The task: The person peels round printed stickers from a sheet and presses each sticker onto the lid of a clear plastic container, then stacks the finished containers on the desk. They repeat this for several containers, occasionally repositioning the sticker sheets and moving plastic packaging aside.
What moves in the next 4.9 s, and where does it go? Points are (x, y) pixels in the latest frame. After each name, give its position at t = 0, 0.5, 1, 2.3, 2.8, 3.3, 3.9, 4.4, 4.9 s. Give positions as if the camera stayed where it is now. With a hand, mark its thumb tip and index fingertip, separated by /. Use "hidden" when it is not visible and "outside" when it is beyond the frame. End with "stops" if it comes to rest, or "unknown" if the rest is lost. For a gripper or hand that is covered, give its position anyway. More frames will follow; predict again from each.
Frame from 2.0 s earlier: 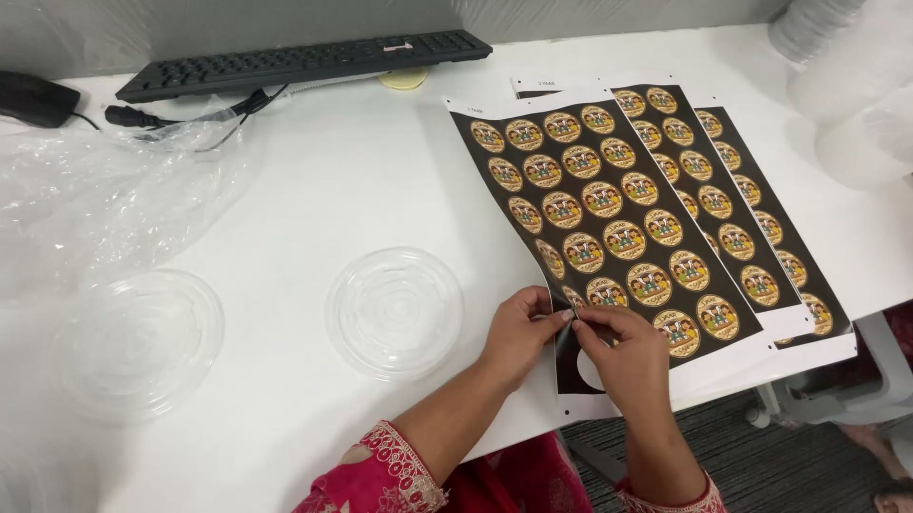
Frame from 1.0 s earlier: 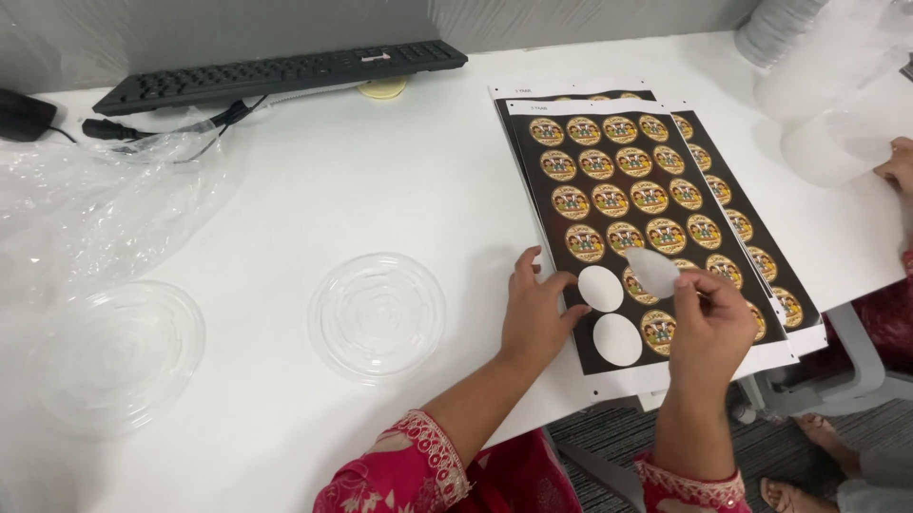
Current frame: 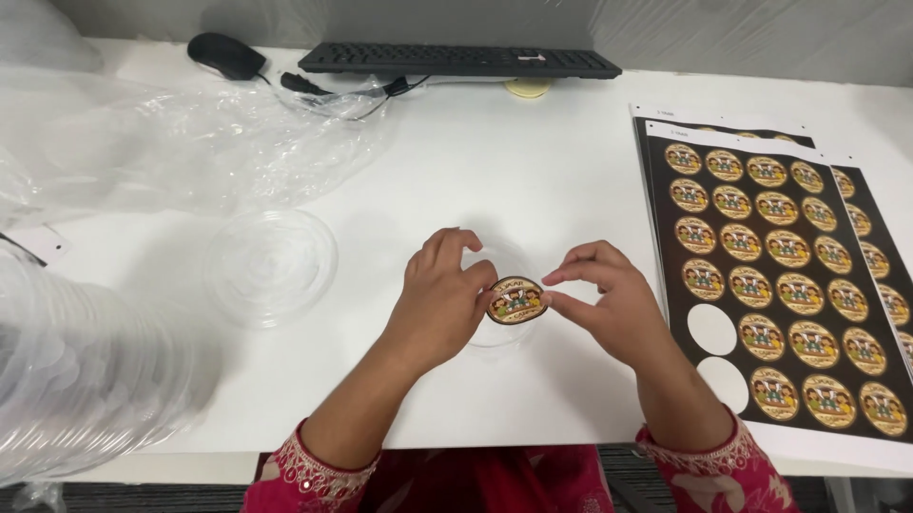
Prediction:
round printed sticker: (515, 301) (491, 276) (485, 267) (483, 290) (482, 292) (484, 293) (484, 294) stops
left hand: (491, 297)/(488, 286) (469, 271)/(461, 274) (463, 248)/(444, 235) (459, 281)/(443, 253) (460, 284)/(445, 258) (462, 284)/(454, 270) (461, 283)/(456, 281) (460, 289)/(454, 285) (456, 289)/(447, 284)
right hand: (545, 301)/(548, 285) (519, 265)/(516, 267) (513, 259)/(514, 259) (506, 284)/(516, 284) (505, 287)/(515, 286) (506, 288)/(515, 289) (503, 290)/(515, 290) (503, 292)/(513, 291) (500, 292)/(529, 284)

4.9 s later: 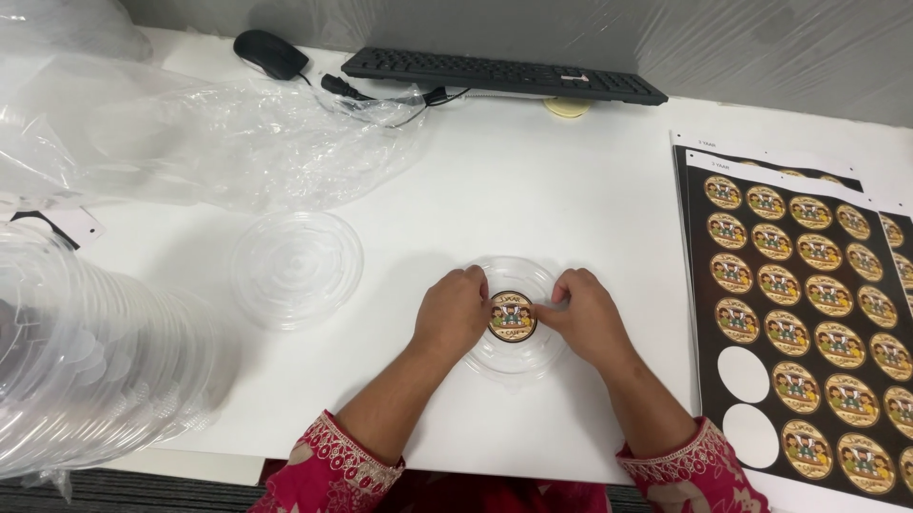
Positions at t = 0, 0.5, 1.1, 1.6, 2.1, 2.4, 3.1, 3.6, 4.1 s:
left hand: (487, 303)/(478, 297) (499, 295)/(467, 255) (517, 315)/(472, 254) (516, 320)/(478, 247) (505, 330)/(486, 246) (514, 308)/(488, 251) (511, 304)/(488, 248) (509, 317)/(495, 253) (507, 292)/(494, 254)
right hand: (531, 310)/(562, 304) (538, 305)/(562, 283) (528, 301)/(561, 267) (520, 333)/(548, 255) (534, 308)/(547, 253) (521, 303)/(557, 257) (512, 331)/(548, 258) (540, 289)/(545, 261) (513, 316)/(548, 263)

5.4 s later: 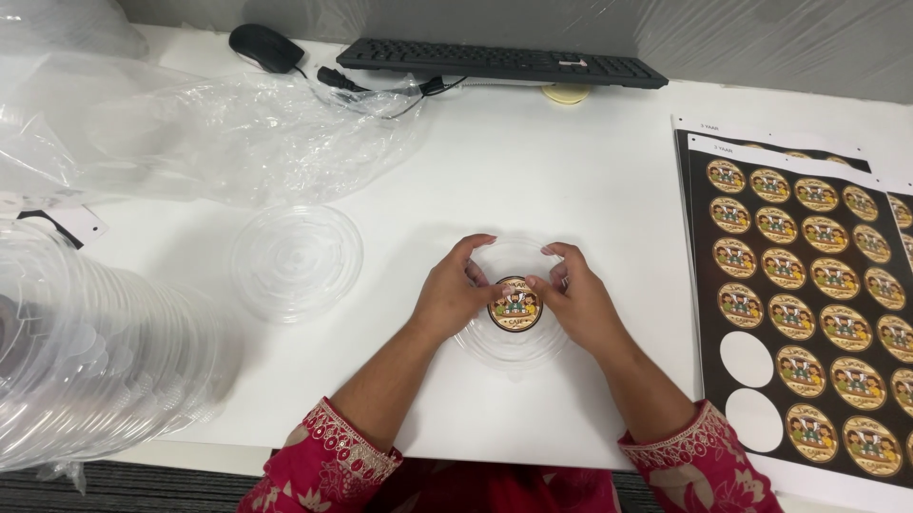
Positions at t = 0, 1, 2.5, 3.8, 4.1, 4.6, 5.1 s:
round printed sticker: (515, 304) (516, 302) (517, 306) (491, 305) (395, 334) outside outside
clear round plastic lid: (515, 301) (516, 299) (517, 304) (491, 305) (396, 335) outside outside
left hand: (508, 296)/(490, 243) (504, 313)/(495, 237) (515, 290)/(488, 250) (425, 337)/(412, 299) (293, 450)/(239, 366) outside outside
right hand: (529, 281)/(548, 252) (531, 315)/(541, 245) (522, 305)/(551, 253) (550, 293)/(544, 278) (475, 288)/(468, 271) (1, 222)/outside (17, 262)/(7, 217)

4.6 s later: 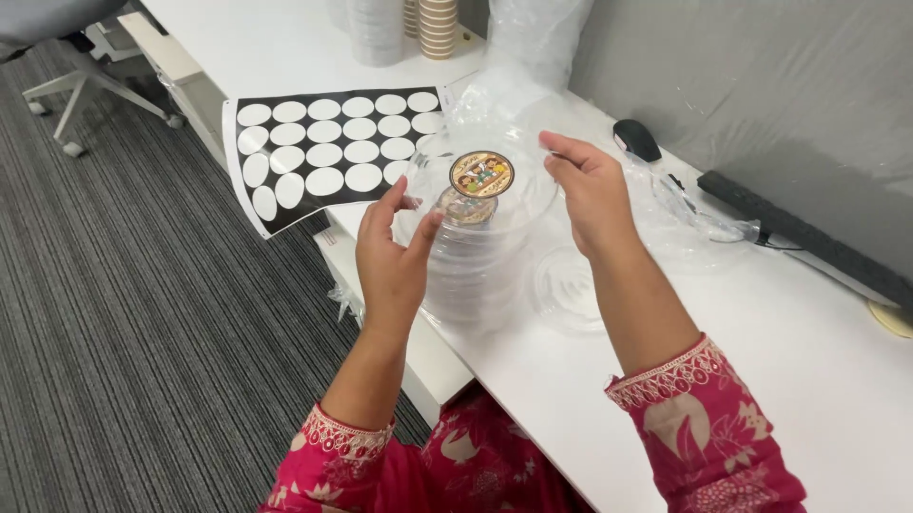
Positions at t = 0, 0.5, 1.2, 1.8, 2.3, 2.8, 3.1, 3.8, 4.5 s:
round printed sticker: (482, 174) (465, 199) (463, 201) (463, 201) hidden hidden hidden hidden hidden
clear round plastic lid: (481, 180) (465, 203) (462, 206) (462, 206) hidden hidden hidden hidden hidden
clear round plastic lid: (575, 291) (575, 291) (592, 289) (685, 371) (718, 460) (741, 470) stops
left hand: (445, 215)/(404, 179) (420, 216)/(391, 189) (469, 364)/(467, 351) (636, 349)/(635, 328) (715, 444)/(722, 398) outside outside outside outside
right hand: (546, 164)/(542, 138) (537, 187)/(540, 161) (582, 328)/(581, 318) (702, 452)/(699, 440) outside outside outside outside outside

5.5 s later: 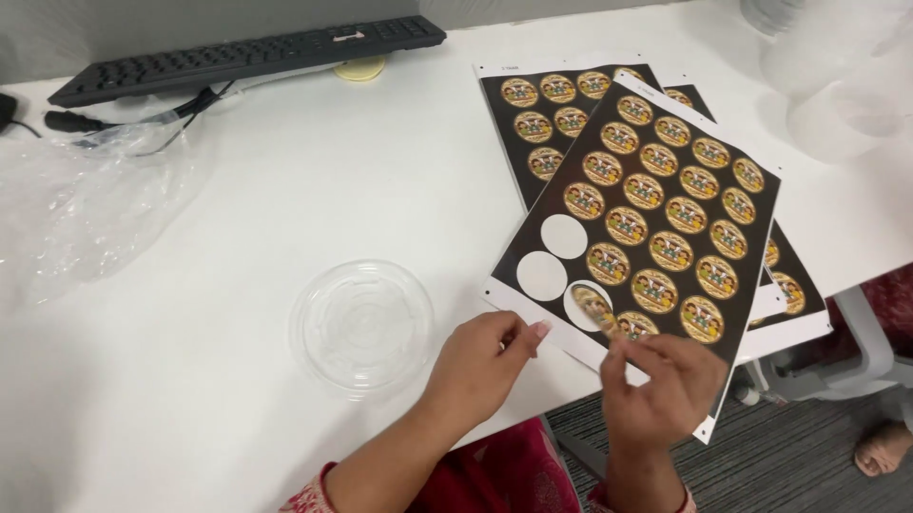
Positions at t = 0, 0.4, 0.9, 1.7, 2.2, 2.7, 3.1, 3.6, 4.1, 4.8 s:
round printed sticker: (595, 309) (465, 359) (365, 322) (371, 326) (371, 332) (369, 335) (372, 323) (369, 321) (365, 329) (365, 332)
left hand: (543, 330)/(516, 351) (450, 378)/(443, 397) (327, 336)/(330, 336) (336, 337)/(328, 345) (338, 340)/(326, 350) (341, 339)/(328, 347) (335, 335)/(328, 340) (332, 325)/(317, 330) (333, 337)/(318, 340) (333, 342)/(317, 345)
right hand: (614, 333)/(628, 347) (483, 423)/(486, 407) (396, 313)/(396, 313) (392, 319)/(402, 325) (387, 327)/(403, 328) (386, 330)/(401, 329) (390, 320)/(404, 318) (387, 319)/(395, 320) (381, 327)/(398, 323) (379, 329)/(396, 323)

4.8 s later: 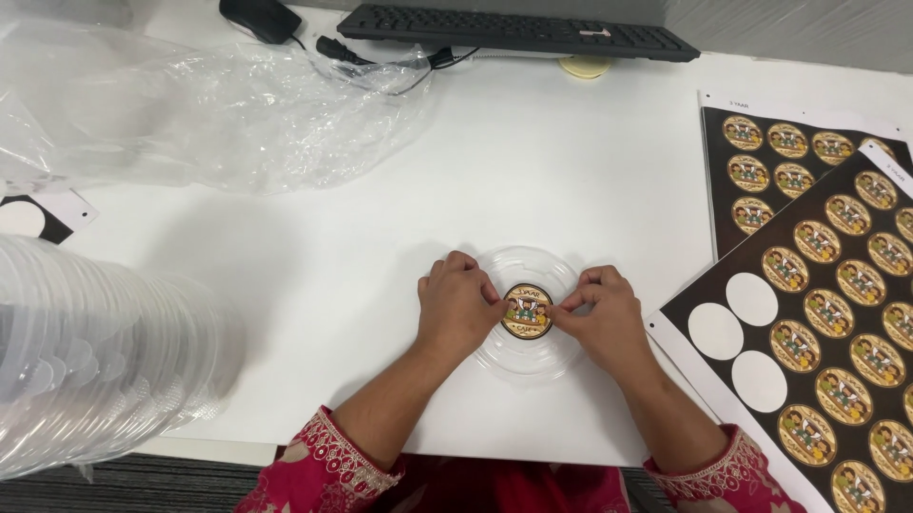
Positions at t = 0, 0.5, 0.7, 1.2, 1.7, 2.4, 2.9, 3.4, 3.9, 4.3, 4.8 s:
round printed sticker: (526, 311) (529, 311) (529, 310) (535, 312) (533, 318) (545, 287) (544, 292) (550, 299) (550, 295) (549, 293) (534, 282)
clear round plastic lid: (525, 312) (525, 312) (529, 310) (535, 310) (532, 311) (544, 283) (543, 287) (549, 292) (547, 290) (546, 287) (534, 276)
left hand: (504, 311)/(491, 309) (507, 311)/(485, 304) (510, 310)/(480, 248) (516, 300)/(495, 241) (523, 300)/(500, 266) (509, 278)/(503, 236) (522, 296)/(507, 250) (529, 307)/(514, 256) (519, 292)/(512, 252) (515, 284)/(511, 250) (499, 277)/(494, 242)
right hand: (547, 312)/(564, 311) (551, 312)/(577, 306) (561, 302)/(588, 274) (548, 309)/(580, 259) (534, 300)/(576, 258) (573, 288)/(599, 228) (556, 316)/(597, 228) (571, 287)/(602, 237) (554, 304)/(562, 270) (547, 312)/(534, 277) (577, 302)/(563, 264)

